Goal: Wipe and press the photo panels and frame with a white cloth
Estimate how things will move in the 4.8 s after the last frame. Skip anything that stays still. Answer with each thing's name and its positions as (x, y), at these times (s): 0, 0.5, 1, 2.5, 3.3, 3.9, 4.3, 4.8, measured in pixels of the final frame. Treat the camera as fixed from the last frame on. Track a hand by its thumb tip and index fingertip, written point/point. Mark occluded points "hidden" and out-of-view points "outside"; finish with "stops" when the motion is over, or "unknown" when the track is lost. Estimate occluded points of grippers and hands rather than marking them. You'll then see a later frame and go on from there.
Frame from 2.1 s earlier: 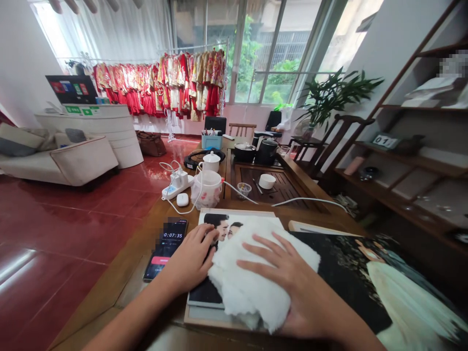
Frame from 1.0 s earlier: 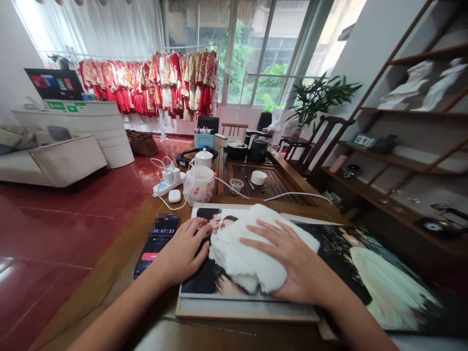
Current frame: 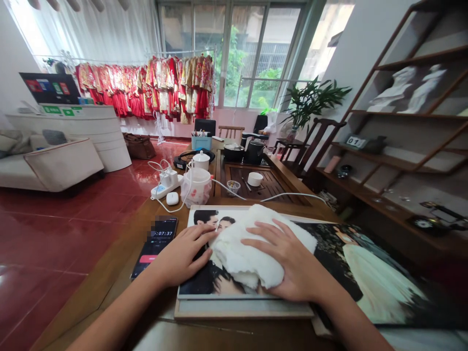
white cloth: (260, 247) (263, 246) (265, 246) (256, 257) (263, 248) (276, 240) (255, 256) (263, 249)
right hand: (264, 287)/(242, 245) (265, 286)/(243, 245) (265, 280)/(246, 244) (264, 299)/(234, 260) (264, 287)/(240, 248) (263, 269)/(248, 234) (255, 300)/(236, 253) (256, 288)/(239, 245)

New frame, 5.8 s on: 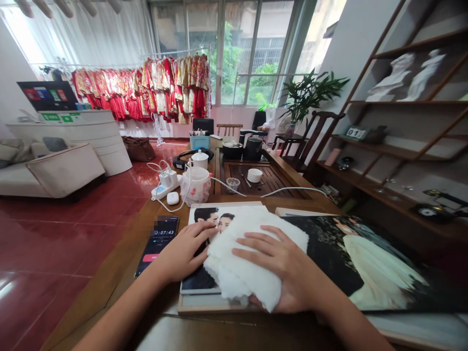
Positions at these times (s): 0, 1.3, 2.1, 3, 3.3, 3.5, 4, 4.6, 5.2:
white cloth: (253, 256) (251, 260) (250, 260) (270, 235) (258, 245) (251, 254) (248, 260) (262, 241) (269, 235)
right hand: (256, 295)/(233, 253) (258, 298)/(230, 255) (257, 303)/(229, 256) (255, 266)/(244, 229) (253, 282)/(235, 242) (253, 291)/(232, 248) (255, 300)/(230, 257) (253, 276)/(237, 238) (257, 267)/(242, 230)

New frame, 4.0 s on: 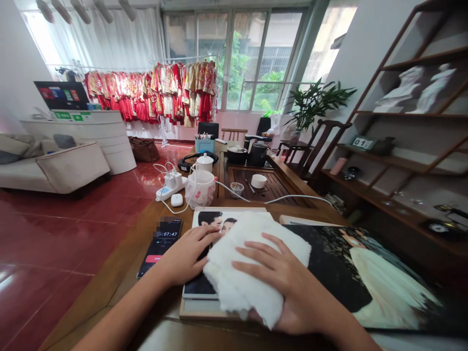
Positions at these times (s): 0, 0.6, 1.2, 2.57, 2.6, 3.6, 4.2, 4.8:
white cloth: (253, 267) (268, 248) (275, 243) (277, 245) (281, 243) (282, 241) (280, 244) (253, 271)
right hand: (259, 309)/(235, 263) (257, 284)/(242, 244) (262, 275)/(248, 235) (261, 274)/(249, 237) (261, 272)/(250, 236) (261, 268)/(252, 235) (259, 272)/(251, 237) (267, 312)/(235, 267)

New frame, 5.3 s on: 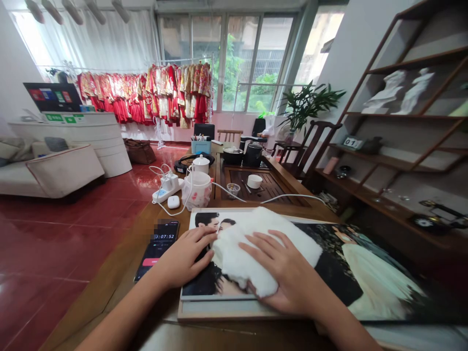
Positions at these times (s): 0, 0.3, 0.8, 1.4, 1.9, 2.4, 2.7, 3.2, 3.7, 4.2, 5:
white cloth: (264, 250) (251, 267) (264, 250) (275, 245) (253, 263) (254, 261) (264, 248) (251, 267) (269, 246) (270, 244) (272, 243)
right hand: (257, 288)/(240, 248) (260, 311)/(232, 263) (256, 288)/(239, 247) (257, 275)/(246, 238) (258, 310)/(233, 260) (257, 302)/(234, 259) (259, 284)/(242, 246) (259, 307)/(233, 265) (255, 280)/(242, 242) (253, 272)/(244, 238) (254, 272)/(245, 237)

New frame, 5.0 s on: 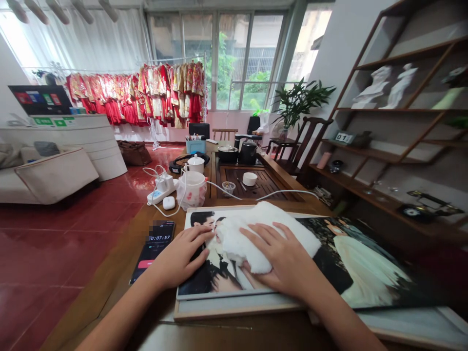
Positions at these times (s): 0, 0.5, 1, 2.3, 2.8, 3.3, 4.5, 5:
white cloth: (265, 238) (250, 251) (250, 253) (265, 241) (245, 264) (262, 243) (250, 253) (266, 239)
right hand: (248, 268)/(239, 233) (250, 294)/(229, 252) (251, 294)/(230, 252) (249, 272)/(238, 236) (252, 311)/(226, 263) (248, 276)/(236, 239) (249, 293)/(230, 252) (249, 270)/(240, 235)

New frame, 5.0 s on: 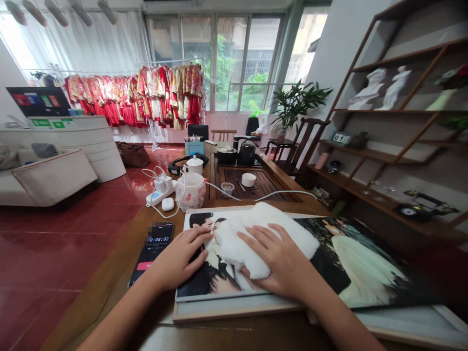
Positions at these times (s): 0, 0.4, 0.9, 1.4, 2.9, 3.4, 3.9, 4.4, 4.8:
white cloth: (265, 240) (246, 260) (253, 250) (264, 241) (260, 243) (245, 259) (264, 242) (263, 241) (247, 258)
right hand: (248, 271)/(238, 236) (249, 303)/(227, 257) (248, 289)/(231, 248) (249, 273)/(238, 236) (247, 277)/(235, 240) (248, 301)/(227, 257) (248, 274)/(237, 238) (250, 271)/(238, 237) (248, 300)/(227, 256)

